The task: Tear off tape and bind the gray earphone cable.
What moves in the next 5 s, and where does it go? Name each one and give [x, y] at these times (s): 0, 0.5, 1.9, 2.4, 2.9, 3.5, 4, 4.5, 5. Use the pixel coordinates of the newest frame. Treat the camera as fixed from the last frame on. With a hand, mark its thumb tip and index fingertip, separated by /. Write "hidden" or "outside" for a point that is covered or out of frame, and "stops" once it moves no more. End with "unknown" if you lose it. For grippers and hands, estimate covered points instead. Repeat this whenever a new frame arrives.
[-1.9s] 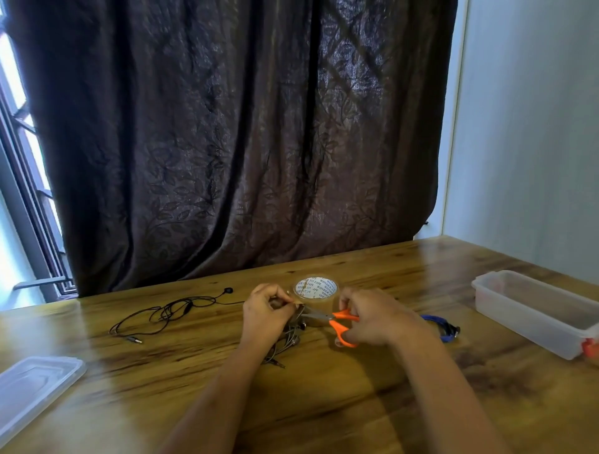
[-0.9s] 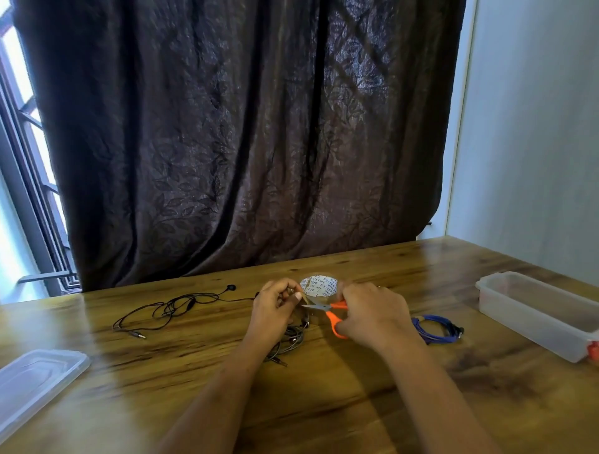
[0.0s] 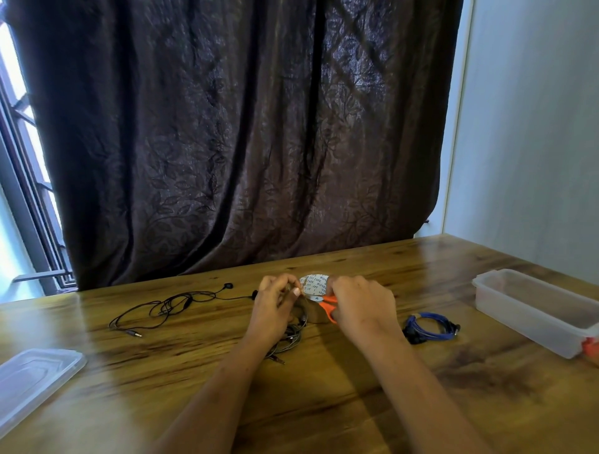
orange-handled scissors: [325, 303] [329, 305] [357, 347] stops
gray earphone cable: [288, 336] [288, 336] [288, 336] [269, 346] [247, 337] [251, 337] [253, 336] [249, 335] [252, 329]
small piece of brown tape: [301, 290] [285, 279] [218, 291] [245, 306] [221, 298] [231, 301] [230, 297] [237, 291] [226, 291]
left hand: [297, 285]/[304, 286] [281, 288]/[282, 274] [259, 327]/[217, 290] [250, 333]/[247, 299] [235, 317]/[221, 293] [251, 331]/[230, 297] [253, 332]/[230, 294] [253, 331]/[236, 288] [246, 328]/[226, 289]
right hand: [329, 298]/[325, 283] [331, 311]/[332, 284] [281, 311]/[285, 309] [287, 321]/[286, 317] [265, 303]/[254, 304] [261, 312]/[254, 318] [261, 318]/[252, 298] [255, 327]/[245, 295] [267, 286]/[258, 279]

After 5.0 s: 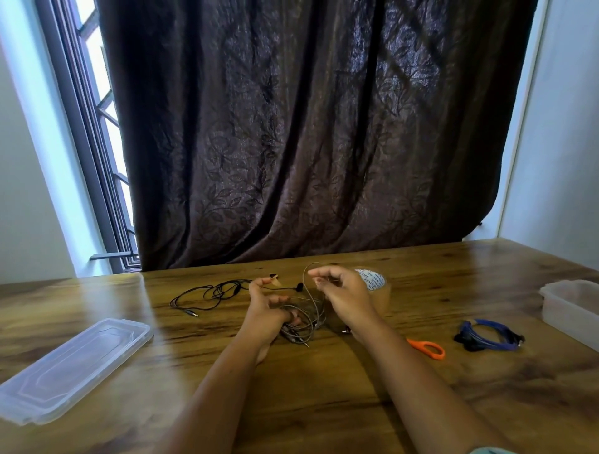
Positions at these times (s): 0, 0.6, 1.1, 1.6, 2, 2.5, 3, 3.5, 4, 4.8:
gray earphone cable: [301, 318] [292, 319] [301, 311] [298, 316] [298, 317] [295, 321] [297, 315] [301, 314] [302, 309] [295, 303]
small piece of brown tape: [275, 281] [268, 281] [267, 280] [272, 280] [268, 281] [265, 281] [269, 279] [279, 270] [274, 271] [258, 267]
left hand: [293, 317]/[276, 278] [290, 308]/[268, 281] [286, 301]/[267, 278] [290, 293]/[274, 278] [283, 297]/[268, 279] [279, 298]/[264, 280] [281, 299]/[267, 278] [293, 294]/[281, 271] [292, 287]/[275, 270] [281, 285]/[259, 267]
right hand: [316, 279]/[307, 271] [287, 323]/[282, 294] [312, 295]/[294, 286] [313, 299]/[290, 292] [302, 297]/[299, 284] [300, 299]/[297, 306] [318, 265]/[303, 285] [298, 313]/[302, 288] [295, 294]/[290, 297] [303, 286]/[286, 283]

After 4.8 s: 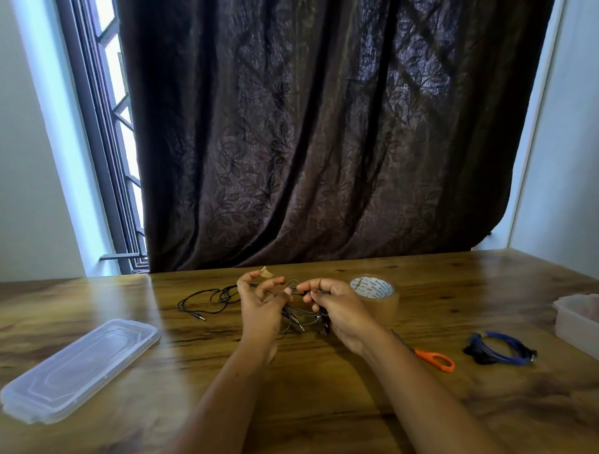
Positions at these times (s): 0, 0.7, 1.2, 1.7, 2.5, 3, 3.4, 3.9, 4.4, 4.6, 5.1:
gray earphone cable: [302, 310] [306, 311] [298, 315] [301, 316] [305, 311] [311, 315] [315, 315] [304, 313] [302, 314] [300, 314] [305, 309]
small piece of brown tape: [266, 272] [276, 273] [268, 274] [270, 275] [271, 280] [285, 284] [293, 278] [273, 278] [267, 280] [267, 281] [272, 283]
left hand: [288, 291]/[266, 272] [298, 311]/[279, 271] [281, 312]/[270, 273] [291, 308]/[272, 272] [291, 309]/[274, 278] [304, 305]/[290, 279] [305, 297]/[298, 274] [293, 292]/[277, 274] [295, 293]/[271, 275] [294, 298]/[274, 278] [306, 298]/[279, 276]
right hand: [311, 292]/[294, 289] [319, 294]/[299, 295] [292, 324]/[294, 303] [300, 302]/[298, 305] [308, 294]/[295, 290] [314, 286]/[305, 279] [321, 294]/[325, 295] [296, 304]/[300, 303] [299, 307]/[297, 304] [299, 304]/[298, 293] [303, 301]/[306, 287]

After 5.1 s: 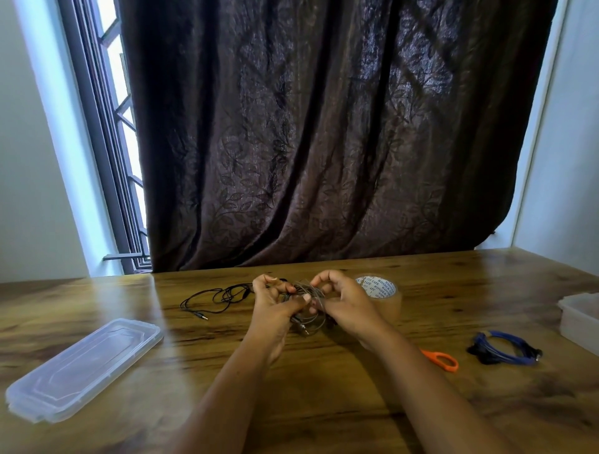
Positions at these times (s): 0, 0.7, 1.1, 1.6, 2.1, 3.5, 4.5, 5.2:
gray earphone cable: [308, 309] [310, 306] [305, 306] [306, 313] [310, 321] [316, 326] [321, 328] [322, 334]
small piece of brown tape: [274, 283] [273, 283] [274, 286] [276, 286] [279, 285] [286, 288] [318, 286] [321, 294]
left hand: [308, 298]/[282, 276] [306, 296]/[281, 277] [296, 301]/[277, 279] [297, 302]/[279, 276] [300, 297]/[285, 282] [309, 299]/[296, 288] [309, 308]/[317, 280] [312, 311]/[316, 274]
right hand: [306, 301]/[309, 286] [305, 298]/[305, 288] [310, 291]/[307, 286] [305, 298]/[305, 274] [312, 292]/[300, 280] [329, 300]/[304, 286] [317, 276]/[314, 281] [318, 305]/[316, 291]

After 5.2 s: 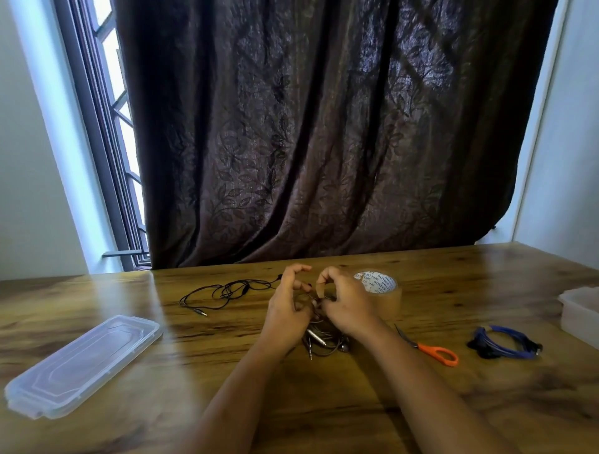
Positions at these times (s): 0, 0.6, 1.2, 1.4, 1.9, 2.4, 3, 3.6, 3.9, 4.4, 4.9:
gray earphone cable: [322, 330] [316, 324] [312, 318] [306, 314] [309, 318] [312, 318] [313, 323] [317, 324] [314, 324] stops
small piece of brown tape: [320, 289] [311, 301] [317, 269] [331, 263] [308, 291] [307, 295] [306, 295] [308, 294] [308, 291] [302, 292] [307, 288]
left hand: [311, 306]/[316, 269] [305, 302]/[316, 291] [305, 296]/[310, 283] [296, 294]/[305, 283] [302, 291]/[309, 284] [302, 293]/[313, 284] [306, 288]/[315, 289] [310, 290]/[317, 292] [306, 282]/[314, 293] [298, 274]/[312, 289] [298, 284]/[311, 289]
right hand: [318, 300]/[316, 286] [331, 302]/[309, 297] [309, 292]/[314, 265] [321, 270]/[326, 257] [316, 299]/[302, 284] [323, 300]/[302, 288] [308, 292]/[302, 288] [305, 289]/[308, 286] [309, 289]/[304, 272] [304, 288]/[299, 279] [310, 283]/[303, 274]

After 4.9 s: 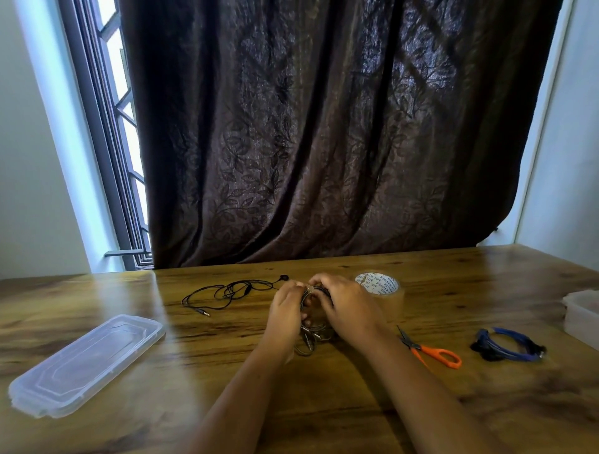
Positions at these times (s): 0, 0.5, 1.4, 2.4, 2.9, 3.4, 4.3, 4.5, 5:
gray earphone cable: [314, 324] [317, 327] [318, 321] [513, 330] [546, 299] outside outside outside outside
coiled blue cable: [507, 345] [507, 345] [507, 345] [507, 345] [507, 345] [507, 345] [507, 345] [531, 345] outside
left hand: [301, 285]/[314, 290] [308, 281]/[311, 283] [308, 282]/[317, 285] [483, 291]/[491, 288] [555, 312]/[513, 276] outside [575, 332]/[543, 308] [563, 353]/[520, 328] [588, 305]/[586, 322]
right hand: [312, 284]/[306, 275] [320, 292]/[314, 281] [318, 277]/[307, 285] [519, 305]/[499, 297] [562, 288]/[542, 284] outside outside outside outside

